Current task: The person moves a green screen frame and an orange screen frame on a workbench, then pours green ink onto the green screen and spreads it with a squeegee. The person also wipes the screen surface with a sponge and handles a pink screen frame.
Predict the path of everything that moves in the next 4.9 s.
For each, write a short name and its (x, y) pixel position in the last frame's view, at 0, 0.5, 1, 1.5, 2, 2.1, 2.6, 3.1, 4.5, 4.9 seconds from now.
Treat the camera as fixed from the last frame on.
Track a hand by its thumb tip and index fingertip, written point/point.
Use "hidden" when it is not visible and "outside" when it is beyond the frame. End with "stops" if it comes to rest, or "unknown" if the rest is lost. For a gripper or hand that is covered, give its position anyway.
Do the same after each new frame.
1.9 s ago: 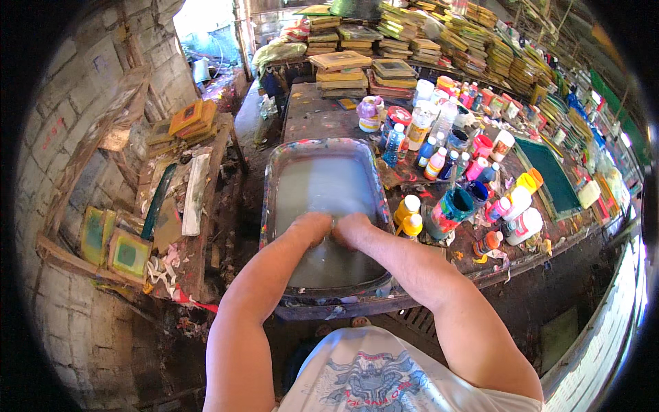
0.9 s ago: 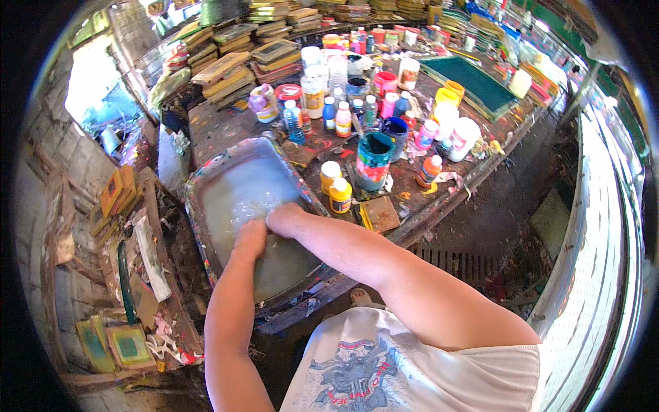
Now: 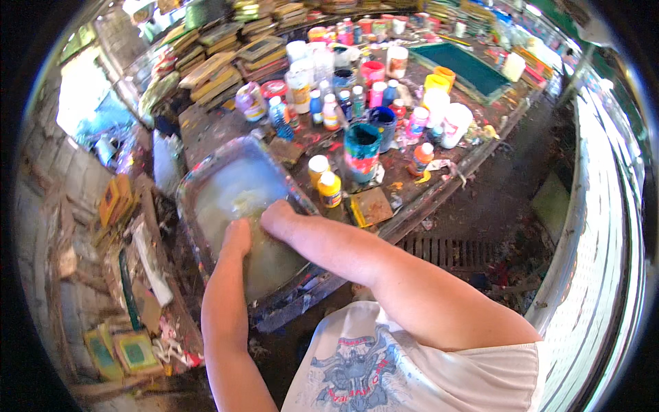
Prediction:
yellow-orange sponge: hidden hidden hidden hidden hidden hidden (255, 201) (265, 210) hidden (225, 208)
left hand: (246, 231)/(244, 225) (244, 241)/(240, 218) (242, 227)/(241, 226) (253, 227)/(254, 222) (258, 222)/(253, 214) (259, 222)/(249, 207) (237, 194)/(241, 190) (257, 198)/(254, 191) (247, 226)/(247, 214) (227, 199)/(220, 209)
right hand: (270, 227)/(271, 227) (265, 227)/(265, 226) (263, 224)/(265, 222) (271, 215)/(270, 215) (286, 215)/(290, 214) (293, 218)/(296, 215) (266, 197)/(267, 186) (258, 193)/(243, 165) (295, 218)/(289, 210) (438, 211)/(435, 206)

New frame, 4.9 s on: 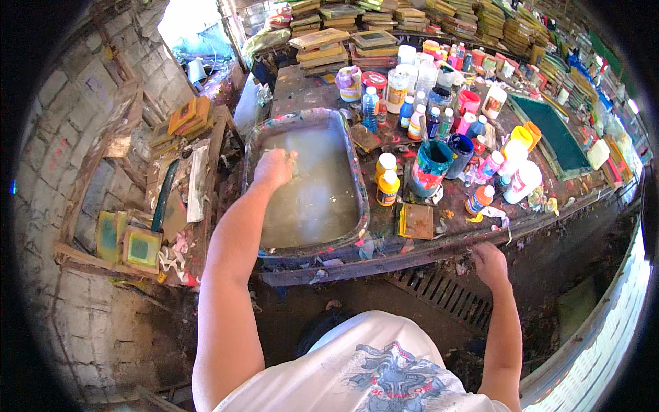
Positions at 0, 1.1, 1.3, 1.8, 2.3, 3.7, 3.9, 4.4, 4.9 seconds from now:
yellow-orange sponge: (289, 162) (553, 240) (568, 278) (591, 289) (596, 286) (600, 152) (590, 146) (560, 156) (555, 150)
left hand: (295, 156)/(285, 161) (555, 222)/(551, 221) (567, 264)/(562, 267) (581, 267)/(577, 260) (576, 191)/(574, 192) (551, 164)/(550, 167) (554, 170)/(554, 172) (561, 178)/(558, 180) (521, 140)/(515, 148)
right hand: (475, 256)/(475, 250) (542, 269)/(539, 262) (563, 285)/(561, 279) (591, 291)/(592, 290) (596, 283)/(596, 285) (606, 149)/(603, 148) (595, 141)/(591, 140) (568, 159)/(565, 157) (552, 151)/(548, 142)

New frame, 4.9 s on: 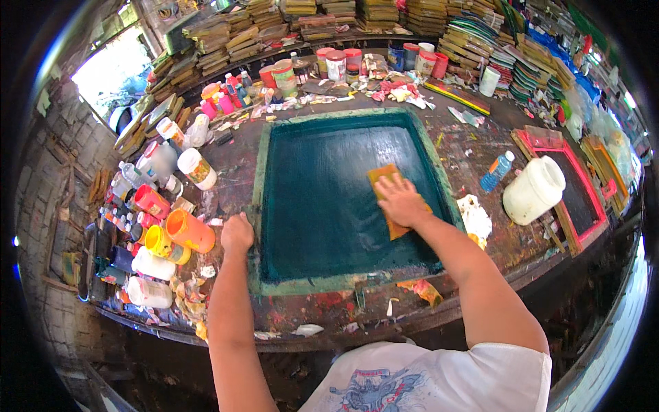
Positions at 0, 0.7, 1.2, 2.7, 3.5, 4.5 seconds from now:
yellow-orange sponge: (391, 200) (356, 200) (391, 149) (370, 152) (321, 246) (317, 242)
left hand: (243, 213)/(241, 224) (240, 219)/(241, 227) (238, 221)/(238, 232) (242, 223)/(243, 234) (246, 215)/(248, 228) (251, 210)/(253, 217)
right hand: (377, 205)/(375, 185) (347, 202)/(347, 182) (379, 143)/(388, 131) (361, 140)/(370, 128) (310, 260)/(289, 257) (308, 245)/(303, 218)

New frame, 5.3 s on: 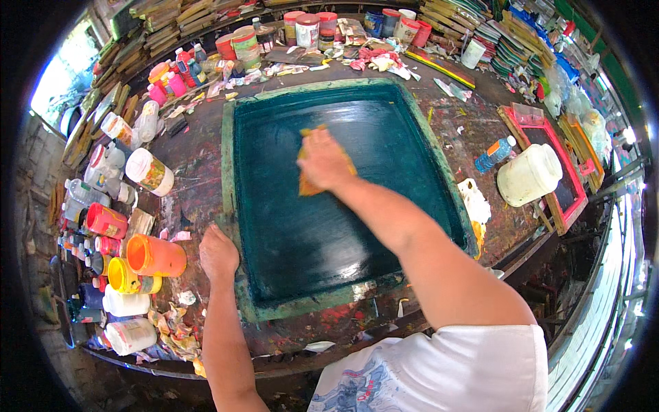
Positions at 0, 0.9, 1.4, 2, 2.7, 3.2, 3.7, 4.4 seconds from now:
yellow-orange sponge: (321, 165) (280, 204) (386, 172) (356, 127) (283, 186) (385, 194) (280, 236) (393, 185)
left hand: (212, 227)/(214, 236) (211, 227)/(214, 237) (208, 227)/(210, 238) (206, 239)/(208, 250) (214, 234)/(218, 245) (213, 227)/(215, 235) (217, 221)/(220, 230) (210, 230)/(212, 239)
right hand: (300, 163)/(307, 139) (264, 206)/(263, 178) (375, 162)/(391, 142) (340, 121)/(350, 103) (268, 193)/(251, 180) (375, 197)/(367, 175) (259, 241)/(262, 206) (382, 183)/(380, 156)

